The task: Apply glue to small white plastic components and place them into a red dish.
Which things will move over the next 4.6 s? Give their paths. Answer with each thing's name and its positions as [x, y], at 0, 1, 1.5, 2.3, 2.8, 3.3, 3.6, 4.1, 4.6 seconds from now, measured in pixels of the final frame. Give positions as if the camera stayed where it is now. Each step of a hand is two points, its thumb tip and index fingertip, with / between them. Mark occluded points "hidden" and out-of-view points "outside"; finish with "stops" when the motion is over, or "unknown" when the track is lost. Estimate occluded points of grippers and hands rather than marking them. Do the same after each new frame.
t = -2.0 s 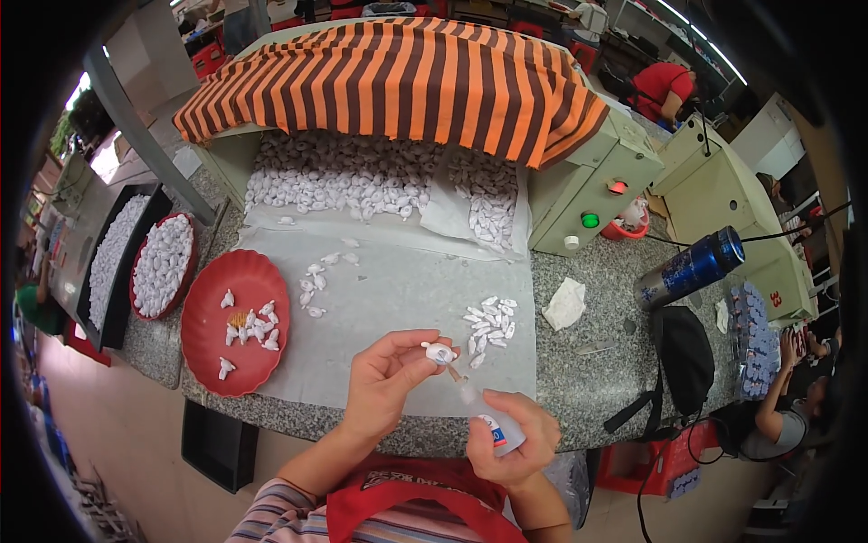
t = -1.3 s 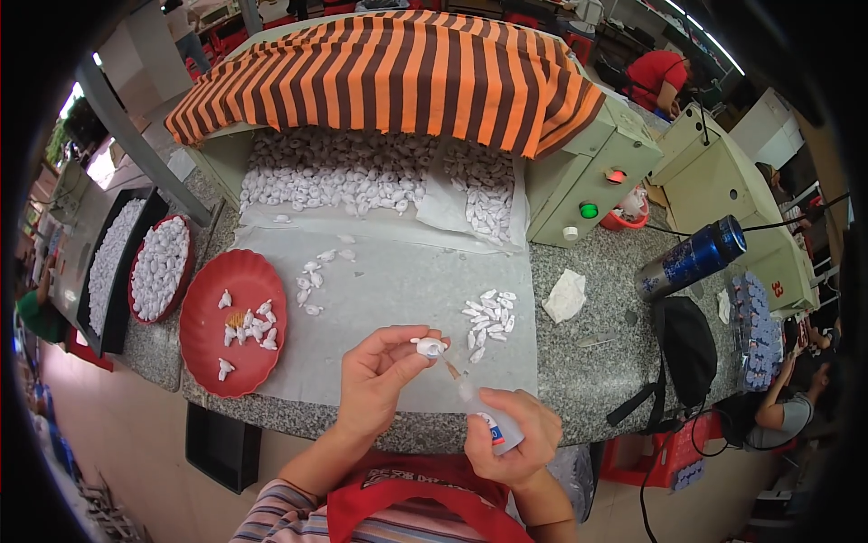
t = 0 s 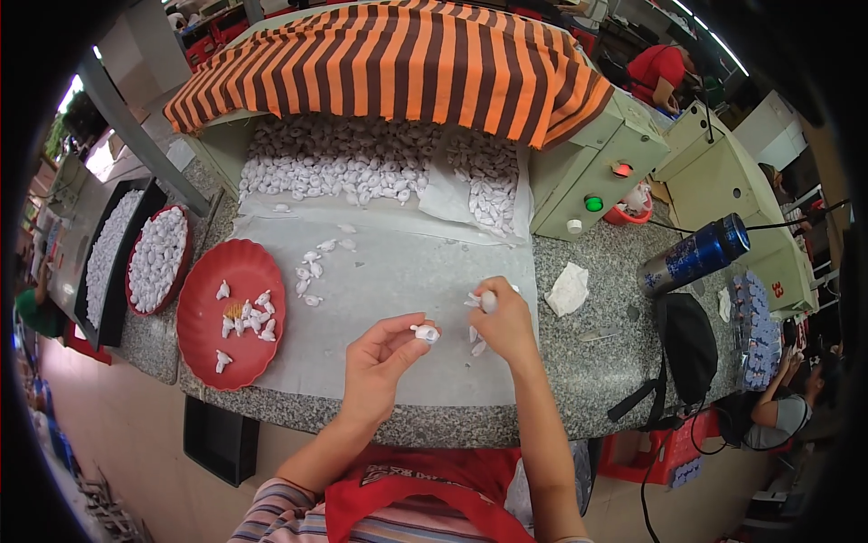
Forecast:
clear glue bottle: [488, 303] [485, 391] [465, 383] [495, 356] [431, 360] [490, 329] [486, 343] [491, 346] [531, 350]
white tissue: [567, 289] [567, 289] [567, 289] [567, 289] [567, 289] [567, 289] [567, 289] [567, 289] [492, 352]
white plastic figure body: [426, 333] [437, 348] [414, 346] [376, 342] [400, 352] [432, 356] [425, 359] [433, 361] [473, 338]
small tapered white plastic piece: hidden [449, 354] [430, 350] [398, 346] hidden hidden hidden [443, 344] hidden
left hand: [421, 342]/[419, 317] [434, 357]/[439, 335] [419, 355]/[422, 332] [370, 302]/[395, 327] [383, 301]/[437, 323] [428, 349]/[449, 342] [422, 351]/[444, 344] [423, 358]/[441, 349] [461, 346]/[467, 330]
right hand: [479, 302]/[483, 290] [459, 364]/[466, 359] [442, 361]/[445, 354] [459, 345]/[463, 328] [417, 348]/[412, 332] [449, 336]/[449, 326] [443, 350]/[446, 339] [454, 345]/[455, 327] [499, 340]/[500, 335]

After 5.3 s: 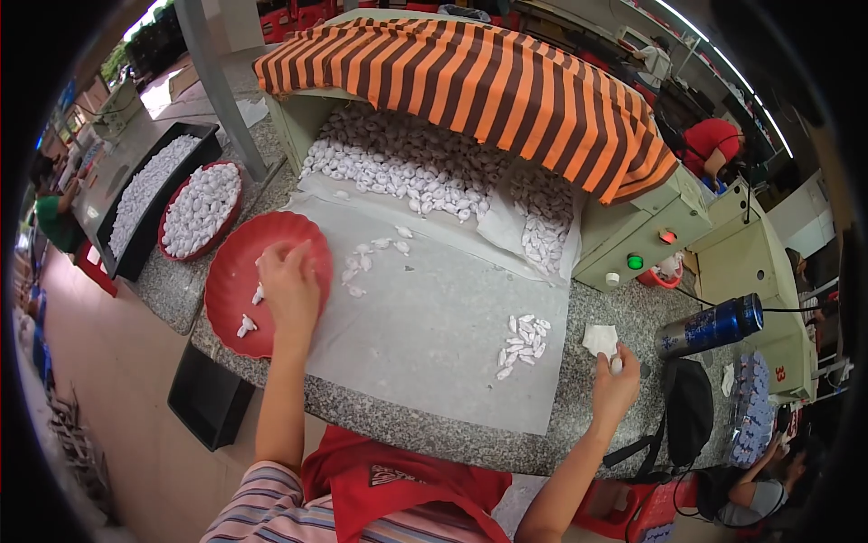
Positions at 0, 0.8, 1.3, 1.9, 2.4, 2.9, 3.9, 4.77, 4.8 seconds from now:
clear glue bottle: [617, 364] [545, 420] [521, 435] [520, 437] [522, 437] [515, 439] [521, 324] [520, 411] [520, 408]
white plastic figure body: [403, 308] [290, 249] stops
white plastic figure body: [401, 247] [488, 351] [485, 363] [487, 365] [485, 361] [486, 361] [455, 341] [476, 371] [477, 371]
left hand: [305, 255]/[305, 242] [472, 365]/[481, 334] [467, 373]/[477, 347] [467, 375]/[475, 349] [465, 375]/[471, 348] [463, 372]/[474, 350] [442, 354]/[447, 331] [457, 385]/[469, 356] [457, 383]/[469, 353]
right hand: [605, 358]/[618, 351] [527, 422]/[549, 396] [502, 429]/[524, 407] [501, 432]/[522, 410] [505, 429]/[525, 410] [498, 428]/[522, 411] [517, 325]/[524, 318] [486, 392]/[494, 381] [485, 390]/[492, 379]

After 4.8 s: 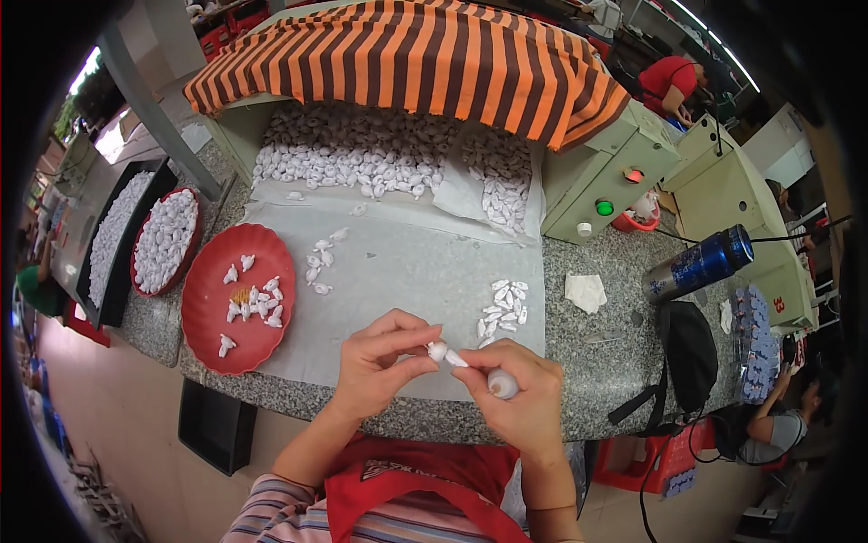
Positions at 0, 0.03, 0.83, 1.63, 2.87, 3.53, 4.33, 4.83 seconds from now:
clear glue bottle: [502, 384] [502, 382] [469, 300] [488, 304] [510, 342] [503, 395] [492, 400] [496, 399]
white plastic figure body: [437, 350] [438, 351] [428, 327] [426, 325] [263, 285] stops
white plastic figure body: [338, 235] [338, 235] [338, 235] [338, 235] [429, 308] [438, 324] stops
small tapered white plastic piece: [456, 360] [456, 359] hidden [421, 315] hidden hidden hidden hidden
left hand: [434, 367]/[440, 335] [434, 364]/[439, 332] [417, 317]/[423, 310] [411, 303]/[433, 312] [417, 310]/[432, 285] [436, 338]/[438, 306] [433, 343]/[431, 314] [430, 345]/[429, 317]
right hand: [463, 369]/[468, 357] [461, 368]/[467, 355] [438, 318]/[443, 317] [452, 316]/[453, 303] [502, 354]/[518, 323] [488, 395]/[503, 365] [477, 395]/[485, 369] [479, 396]/[491, 369]

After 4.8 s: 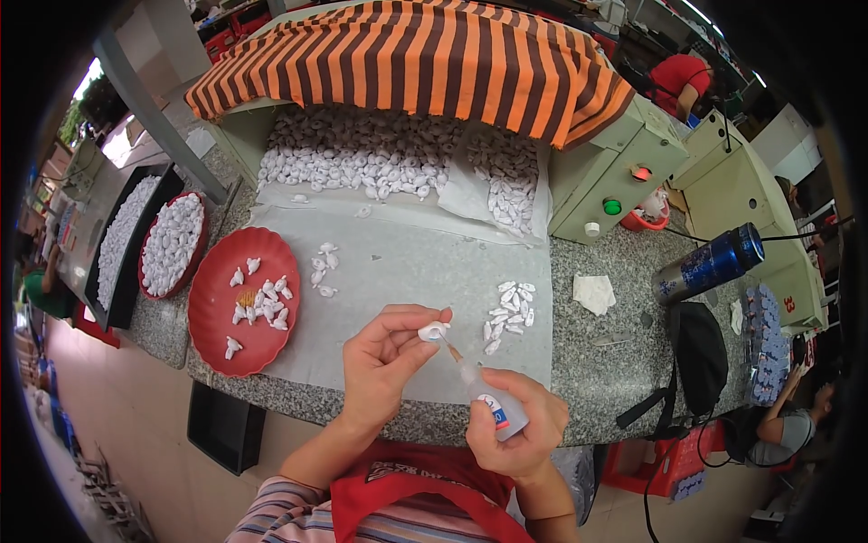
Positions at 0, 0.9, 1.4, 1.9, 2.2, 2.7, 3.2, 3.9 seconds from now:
clear glue bottle: [496, 405] [543, 338] [500, 310] [505, 313] [527, 337] [495, 380] [496, 371] [451, 317]
white plastic figure body: [433, 331] [426, 330] [429, 336] [428, 326] [434, 329] [438, 343] [437, 348] [407, 321]
small tapered white plastic piece: hidden hidden hidden hidden [485, 323] [453, 352] [452, 352] hidden
left hand: [432, 349]/[430, 321] [428, 344]/[426, 319] [430, 351]/[432, 319] [426, 336]/[429, 308] [432, 339]/[435, 309] [437, 356]/[441, 328] [436, 357]/[440, 333] [408, 328]/[410, 310]
right hand: [480, 401]/[491, 375] [537, 344]/[535, 329] [496, 313]/[507, 300] [499, 313]/[512, 307] [494, 330]/[497, 315] [463, 363]/[470, 353] [457, 359]/[463, 352] [421, 324]/[428, 319]

